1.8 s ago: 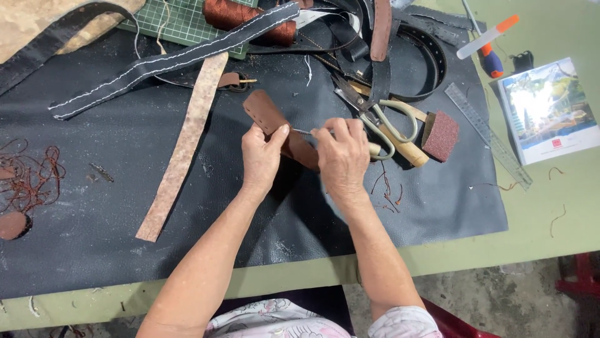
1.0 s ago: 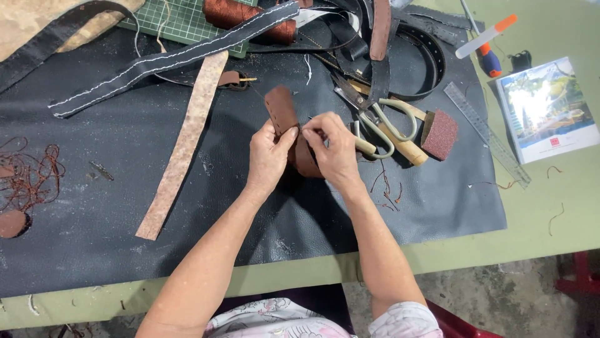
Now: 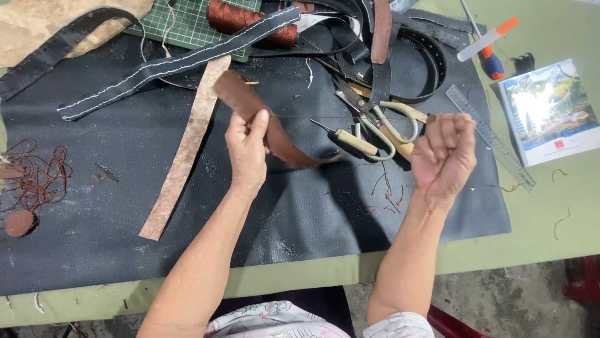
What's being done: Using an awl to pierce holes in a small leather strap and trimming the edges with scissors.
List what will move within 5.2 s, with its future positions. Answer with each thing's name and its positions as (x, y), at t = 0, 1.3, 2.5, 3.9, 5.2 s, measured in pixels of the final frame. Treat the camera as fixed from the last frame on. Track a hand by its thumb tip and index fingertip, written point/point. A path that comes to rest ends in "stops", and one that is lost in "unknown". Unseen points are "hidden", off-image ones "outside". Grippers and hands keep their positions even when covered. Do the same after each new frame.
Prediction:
brown leather strap with grey underside: (275, 139) (308, 160) (298, 169) (292, 171) (295, 173)
left hand: (263, 113)/(264, 116) (326, 159)/(322, 142) (311, 144)/(303, 132) (313, 154)/(306, 135) (299, 131)/(297, 132)
right hand: (469, 120)/(461, 131) (336, 125)/(339, 129) (343, 125)/(339, 133) (319, 137)/(321, 139) (312, 136)/(312, 141)

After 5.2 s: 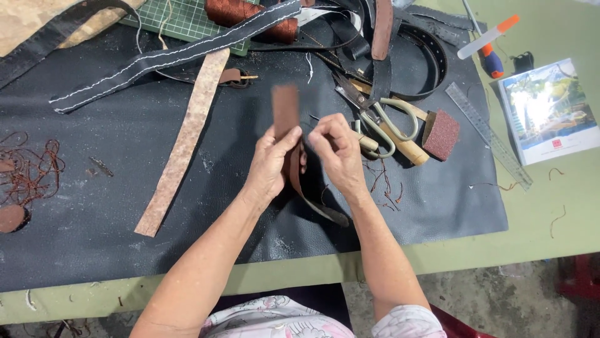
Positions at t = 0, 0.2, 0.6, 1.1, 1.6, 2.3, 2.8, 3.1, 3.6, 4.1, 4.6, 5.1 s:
brown leather strap with grey underside: (294, 169) (294, 165) (285, 151) (298, 166) (296, 168) (294, 168) (269, 140) (265, 131) (272, 121) (253, 131) (252, 159) (262, 166)
large scissors with pale handles: (373, 116) (373, 116) (373, 116) (373, 116) (373, 116) (373, 116) (373, 116) (373, 116) (373, 116) (373, 116) (342, 115) (367, 101)
wooden-handled awl: (353, 137) (353, 137) (353, 137) (353, 137) (353, 137) (353, 137) (353, 137) (353, 137) (353, 137) (353, 137) (320, 131) (320, 117)
left hand: (300, 127)/(297, 128) (292, 123)/(295, 133) (291, 127)/(289, 142) (309, 135)/(310, 148) (320, 159)/(315, 150) (317, 152)/(312, 149) (261, 111)/(259, 109) (260, 99)/(260, 103) (262, 62)/(265, 67) (245, 42)/(255, 48) (268, 107)/(267, 106) (272, 109)/(270, 105)
right hand: (313, 132)/(312, 137) (312, 129)/(304, 139) (279, 151)/(285, 157) (337, 117)/(341, 129) (350, 111)/(348, 118) (362, 107)/(357, 113) (287, 153)/(290, 157) (288, 156)/(291, 165) (290, 147)/(291, 160) (267, 162)/(276, 168) (351, 137)/(356, 112) (373, 123)/(388, 93)

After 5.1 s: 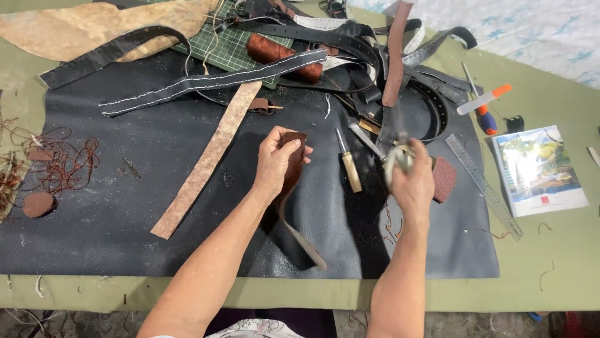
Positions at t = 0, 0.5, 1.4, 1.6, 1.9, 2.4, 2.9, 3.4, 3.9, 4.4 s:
brown leather strap with grey underside: (286, 192) (281, 206) (278, 213) stops
large scissors with pale handles: (399, 148) (332, 179) (348, 174) (350, 174) (348, 173) (345, 174) (345, 176) (346, 175) (346, 176) (353, 173)
left hand: (302, 142)/(302, 138) (311, 142)/(309, 142) (316, 147)/(314, 145) (317, 149)/(315, 147) (317, 150)/(316, 147) (318, 152)/(316, 147) (318, 153)/(317, 149) (318, 153)/(317, 150) (317, 154)/(314, 152) (322, 159)/(320, 156)
right hand: (393, 166)/(409, 140) (319, 182)/(337, 161) (312, 196)/(336, 159) (312, 198)/(336, 159) (312, 197)/(335, 160) (310, 200)/(333, 162) (315, 196)/(335, 165) (319, 192)/(337, 164) (317, 191)/(337, 164) (308, 204)/(335, 159)

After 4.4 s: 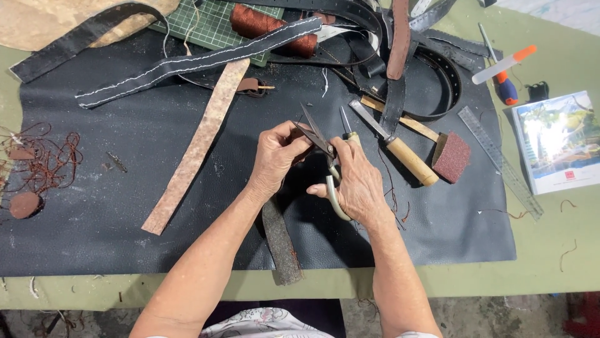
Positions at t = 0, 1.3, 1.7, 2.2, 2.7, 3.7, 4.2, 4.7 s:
brown leather strap with grey underside: (271, 205) (272, 199) (269, 199) (269, 200) (266, 198) (261, 200) stops
large scissors with pale handles: (331, 160) (391, 146) (371, 155) (389, 163) (354, 169) (335, 170) stops
left hand: (315, 141)/(313, 138) (313, 133)/(288, 115) (316, 142)/(305, 121) (314, 136)/(314, 128) (317, 149)/(315, 137) (314, 167)/(315, 154) (311, 154)/(312, 144) (309, 154)/(313, 144)
right hand: (302, 190)/(330, 141) (368, 163)/(380, 125) (345, 178)/(365, 130) (363, 180)/(376, 132) (328, 193)/(349, 146) (320, 197)/(331, 156) (320, 192)/(334, 153) (312, 197)/(331, 151)

